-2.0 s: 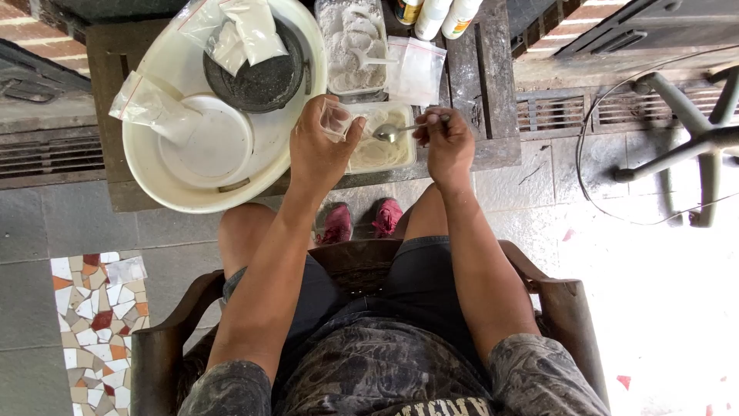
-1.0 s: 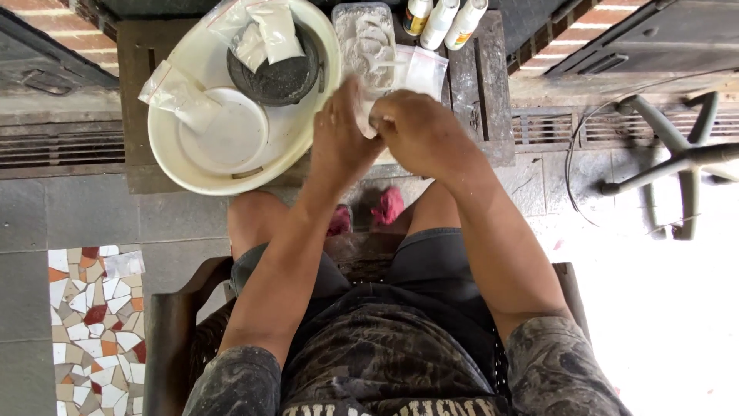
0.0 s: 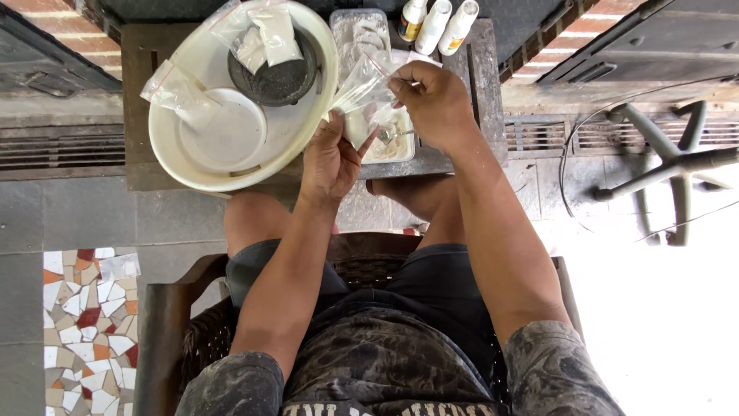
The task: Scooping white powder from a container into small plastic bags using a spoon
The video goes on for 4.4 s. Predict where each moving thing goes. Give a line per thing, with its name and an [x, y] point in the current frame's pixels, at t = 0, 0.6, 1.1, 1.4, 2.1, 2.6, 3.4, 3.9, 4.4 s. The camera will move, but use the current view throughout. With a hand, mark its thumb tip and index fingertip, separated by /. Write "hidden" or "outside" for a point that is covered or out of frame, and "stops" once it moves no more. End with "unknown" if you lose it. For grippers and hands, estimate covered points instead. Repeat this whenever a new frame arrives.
small clear zip bag with powder: [363, 90] [367, 107] [359, 102] [360, 92] [339, 70] [336, 76] [331, 81] stops
metal spoon: [402, 133] [402, 133] [402, 133] [402, 133] [404, 134] [385, 119] [397, 135] [405, 139] [405, 139]
left hand: [336, 114]/[342, 102] [333, 120]/[342, 114] [319, 102]/[340, 93] [316, 81]/[339, 78] [290, 61]/[321, 58] [289, 69]/[318, 66] [286, 75]/[314, 72] stops
right hand: [391, 82]/[392, 87] [401, 96]/[402, 96] [383, 101]/[384, 88] [384, 101]/[387, 104] [417, 125]/[434, 109] [392, 105]/[386, 108] [420, 124]/[411, 124] [427, 124]/[418, 124] [426, 116]/[418, 116]

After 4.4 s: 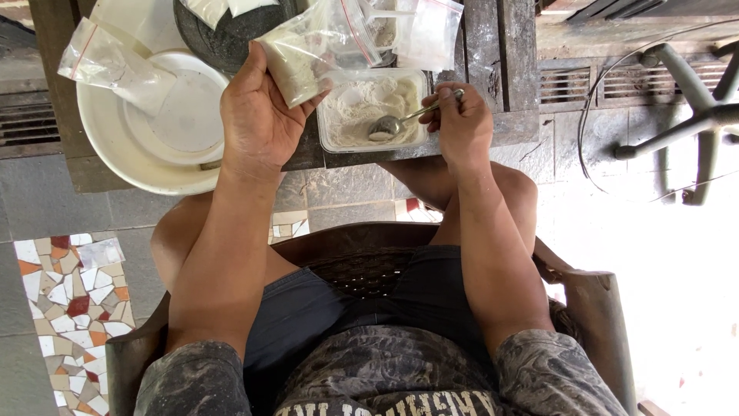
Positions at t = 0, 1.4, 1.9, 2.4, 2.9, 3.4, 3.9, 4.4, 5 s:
small clear zip bag with powder: [315, 49] [341, 73] [316, 55] [322, 63] [318, 57] [336, 75] [351, 80] [340, 75] [316, 51]
metal spoon: [416, 114] [431, 45] [418, 86] [399, 101] [441, 58] [473, 37] [451, 41] [459, 31] [377, 106]
left hand: [253, 45]/[293, 35] [288, 50]/[326, 59] [276, 55]/[320, 49] [254, 49]/[309, 37] [254, 40]/[297, 40] [282, 47]/[324, 52] [296, 50]/[336, 57] [284, 52]/[335, 58] [247, 36]/[305, 31]
right hand: [447, 90]/[435, 89] [455, 45]/[441, 43] [453, 75]/[442, 76] [431, 82]/[420, 86] [485, 36]/[473, 40] [530, 17]/[512, 20] [493, 21]/[482, 23] [520, 28]/[507, 26] [404, 86]/[395, 92]

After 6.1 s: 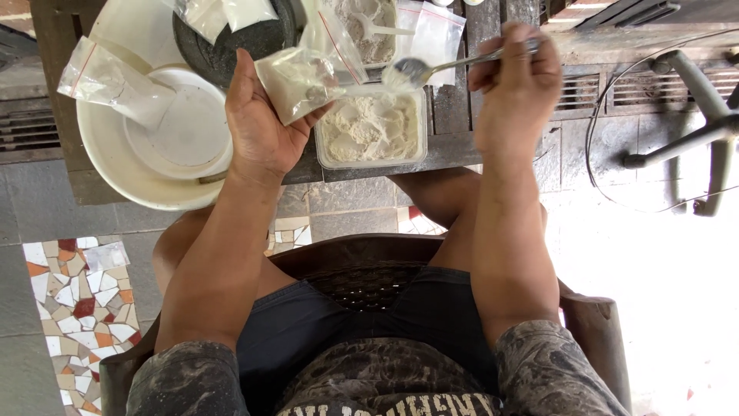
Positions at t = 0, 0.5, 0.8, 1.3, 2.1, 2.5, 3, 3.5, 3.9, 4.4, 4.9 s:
small clear zip bag with powder: [309, 72] [337, 94] [341, 96] [340, 98] [318, 81] [321, 83] [327, 84] [345, 93] [344, 98] [349, 104] [327, 86]
metal spoon: [460, 61] [468, 56] [456, 60] [433, 73] [426, 112] [427, 116] [439, 99] [489, 57] [478, 57] [428, 76] [462, 55]
left hand: [238, 54]/[299, 48] [273, 62]/[328, 67] [281, 66]/[334, 70] [280, 68]/[334, 76] [262, 65]/[316, 63] [265, 65]/[316, 64] [264, 67]/[320, 60] [285, 70]/[330, 69] [290, 72]/[331, 71] [292, 76]/[343, 80] [269, 66]/[323, 64]
right hand: [517, 33]/[500, 34] [533, 28]/[516, 33] [511, 33]/[498, 34] [470, 68]/[459, 67] [446, 85]/[434, 93] [444, 85]/[435, 93] [473, 67]/[456, 67] [568, 16]/[550, 31] [550, 19]/[537, 27] [464, 68]/[454, 66] [536, 52]/[529, 41]

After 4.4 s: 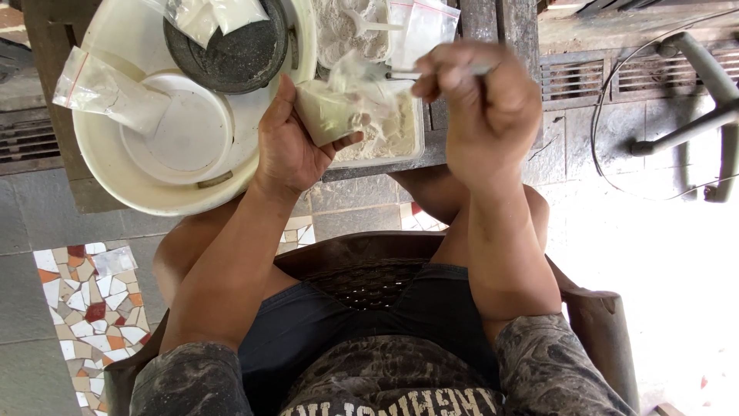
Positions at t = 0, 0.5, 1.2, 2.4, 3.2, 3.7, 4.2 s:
small clear zip bag with powder: [342, 104] [318, 87] [306, 70] [309, 73] [328, 91] stops
metal spoon: [416, 74] [449, 51] [392, 96] [421, 81] [455, 46] [449, 50] [423, 54]
left hand: [281, 78]/[335, 79] [258, 69]/[314, 64] [234, 62]/[299, 51] [238, 61]/[299, 50] [267, 62]/[320, 68] [267, 62]/[320, 66] [270, 66]/[330, 67]
right hand: [452, 64]/[441, 62] [526, 44]/[519, 33] [421, 71]/[411, 74] [458, 47]/[451, 43] [522, 17]/[513, 17] [505, 20]/[497, 21] [457, 45]/[447, 44]

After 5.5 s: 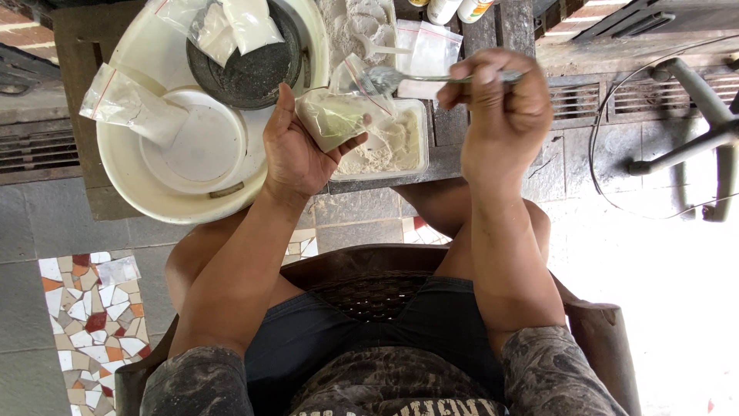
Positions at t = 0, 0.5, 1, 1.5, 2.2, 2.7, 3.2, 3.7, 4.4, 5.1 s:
small clear zip bag with powder: [343, 109] [329, 97] [325, 97] [336, 91] [371, 69] [340, 77] [343, 66] [345, 70] [344, 83] [341, 82]
metal spoon: [441, 79] [415, 110] [391, 125] stops
left hand: [279, 88]/[337, 86] [261, 81]/[325, 73] [256, 80]/[320, 67] [298, 91]/[331, 77] [308, 94]/[332, 99] [320, 72]/[344, 69] [308, 74]/[326, 67] [305, 72]/[322, 64] [301, 73]/[315, 74] [287, 64]/[314, 70]
right hand: [484, 67]/[474, 66] [439, 85]/[430, 84] [376, 101]/[382, 63] [359, 86]/[365, 93] [384, 71]/[387, 80] [371, 67]/[382, 73] [384, 69]/[391, 71] [389, 72]/[398, 71] [380, 75]/[386, 76] [374, 71]/[365, 81]

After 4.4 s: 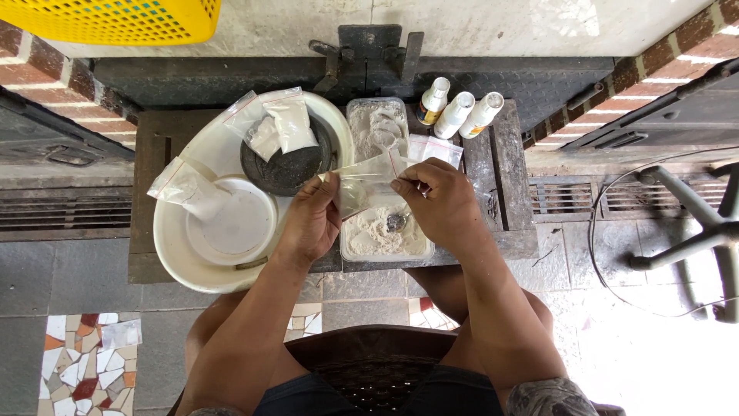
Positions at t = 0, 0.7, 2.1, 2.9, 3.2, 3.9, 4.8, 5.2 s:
small clear zip bag with powder: [366, 185] [365, 187] [368, 190] [364, 189] [361, 183] [349, 176] [348, 174] [337, 168]
metal spoon: [403, 217] [403, 217] [403, 217] [403, 217] [403, 217] [422, 207] [400, 212] [411, 198]
left hand: [331, 175]/[343, 175] [322, 169]/[343, 174] [337, 176]/[351, 180] [325, 174]/[336, 179] [314, 169]/[326, 174] [303, 165]/[316, 171] [302, 162]/[313, 168] [292, 159]/[305, 165]
right hand: [397, 183]/[401, 184] [392, 182]/[385, 189] [393, 191]/[379, 176] [399, 203]/[392, 188] [422, 187]/[414, 179] [441, 201]/[445, 182] [404, 195]/[399, 197] [429, 183]/[418, 187]

